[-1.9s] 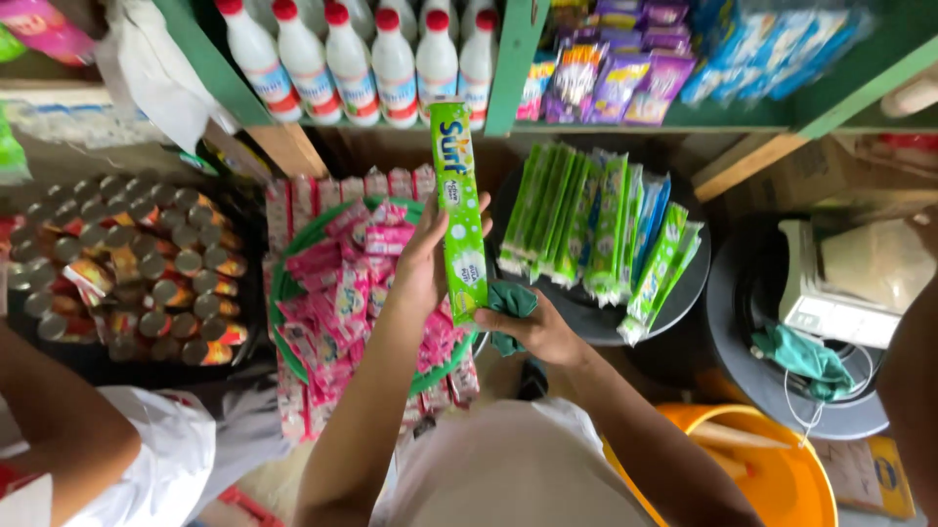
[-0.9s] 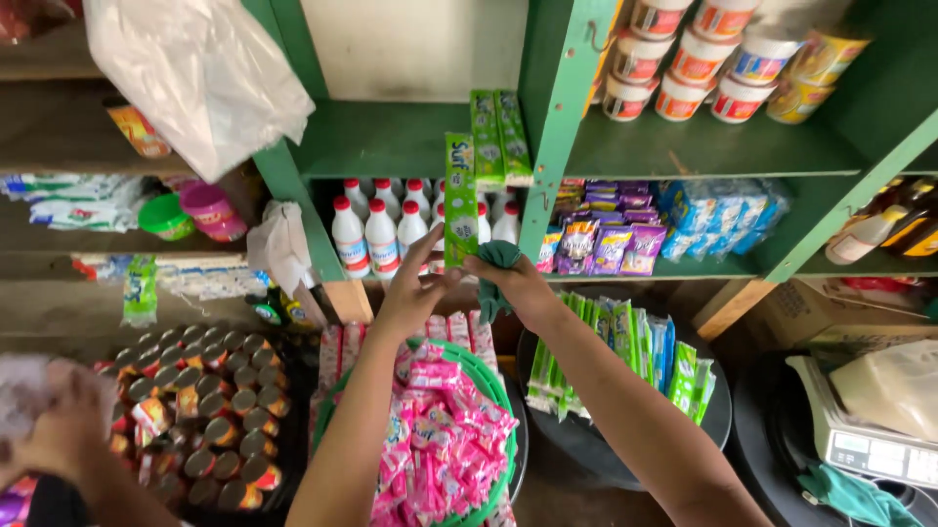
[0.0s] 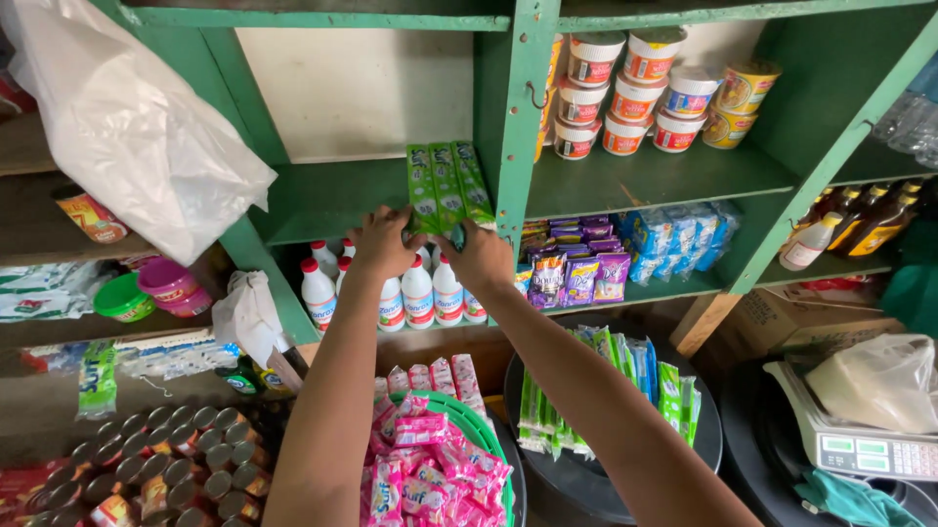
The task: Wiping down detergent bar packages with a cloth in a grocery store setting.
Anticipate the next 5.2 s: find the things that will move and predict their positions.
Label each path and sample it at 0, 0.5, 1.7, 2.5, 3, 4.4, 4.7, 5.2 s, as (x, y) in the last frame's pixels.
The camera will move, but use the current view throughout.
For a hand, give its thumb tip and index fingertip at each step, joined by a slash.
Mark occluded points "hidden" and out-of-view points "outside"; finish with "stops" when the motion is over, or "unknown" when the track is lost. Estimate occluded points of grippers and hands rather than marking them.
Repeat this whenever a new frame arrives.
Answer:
green Surf detergent bar: (587, 418) (587, 418) (587, 418) (578, 410) (554, 436) (492, 518) (467, 461) (474, 493)
teal wiping cloth: (457, 237) (464, 233) (612, 475) (586, 462) (581, 515) (508, 432) outside (486, 447)
left hand: (421, 244)/(409, 213) (422, 242)/(406, 209) outside/(570, 526) outside (529, 514)/(533, 504) (460, 484)/(492, 466) (429, 462)/(473, 434) (435, 477)/(474, 455)
right hand: (433, 241)/(460, 233) (438, 241)/(466, 236) (598, 476)/(614, 466) (576, 471)/(595, 457) (570, 496)/(571, 495) (485, 481)/(472, 437) outside (465, 490)/(457, 448)

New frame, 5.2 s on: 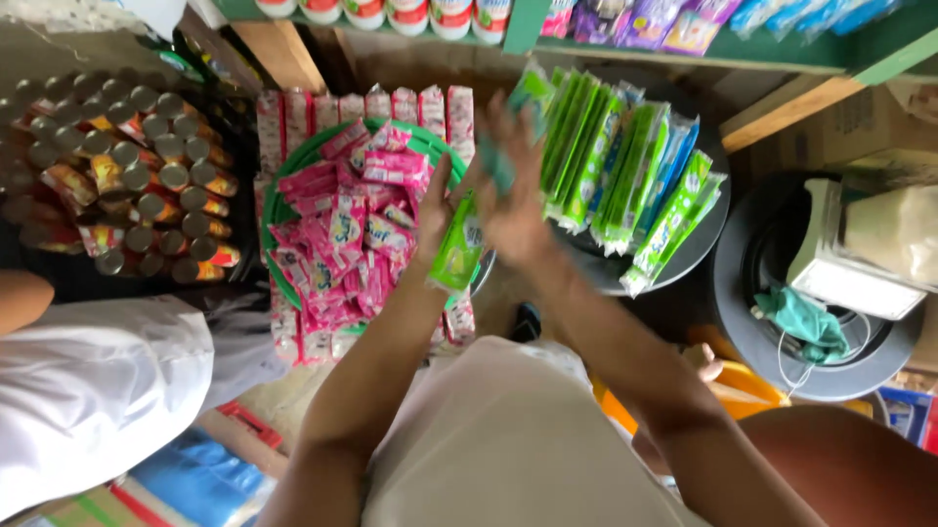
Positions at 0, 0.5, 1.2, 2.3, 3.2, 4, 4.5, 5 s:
green Surf detergent bar: (482, 187) (486, 177) (498, 178) (502, 204) (485, 204) (491, 221) (484, 230) (479, 162)
teal wiping cloth: (510, 143) (489, 179) (507, 166) (529, 167) (595, 162) (547, 135) (529, 153) (461, 237)
left hand: (442, 164)/(492, 152) (422, 157)/(490, 149) (429, 161)/(498, 150) (489, 240)/(506, 166) (471, 185)/(520, 163) (477, 198)/(505, 190) (447, 181)/(503, 175) (421, 139)/(487, 123)
right hand: (473, 182)/(475, 135) (457, 219)/(453, 176) (473, 204)/(474, 168) (514, 184)/(520, 135) (604, 156)/(594, 122) (520, 166)/(521, 127) (501, 178)/(499, 144) (446, 270)/(435, 223)

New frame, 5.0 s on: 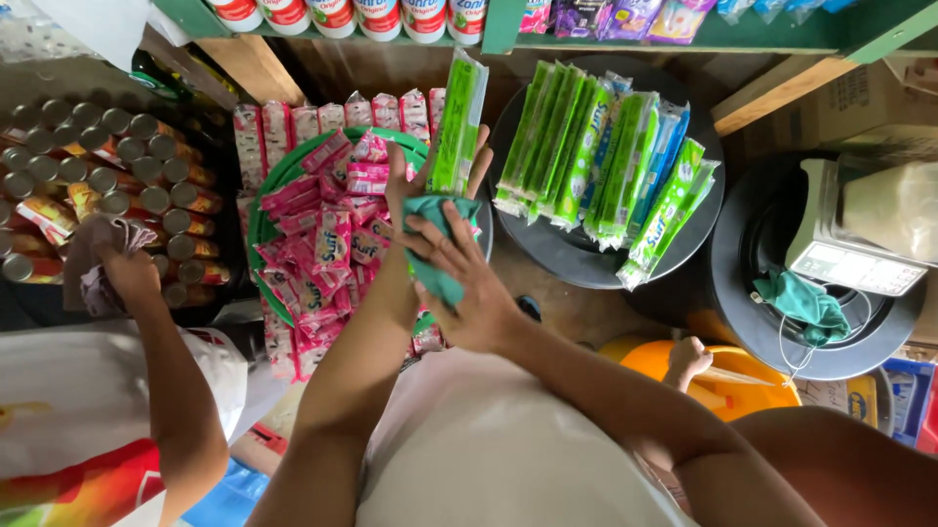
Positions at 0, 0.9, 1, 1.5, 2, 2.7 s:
green Surf detergent bar: (453, 164) (456, 167) (450, 162) (447, 162) (464, 184) (433, 184)
teal wiping cloth: (438, 246) (458, 195) (449, 212) (446, 217) (483, 130) (496, 238)
left hand: (391, 144)/(458, 123) (391, 138)/(465, 118) (391, 132)/(471, 117) (394, 133)/(466, 112) (424, 165)/(469, 156) (438, 182)/(404, 130)
right hand: (425, 281)/(410, 235) (439, 240)/(422, 204) (435, 252)/(418, 216) (438, 258)/(418, 218) (467, 161)/(489, 94) (492, 217)/(476, 224)

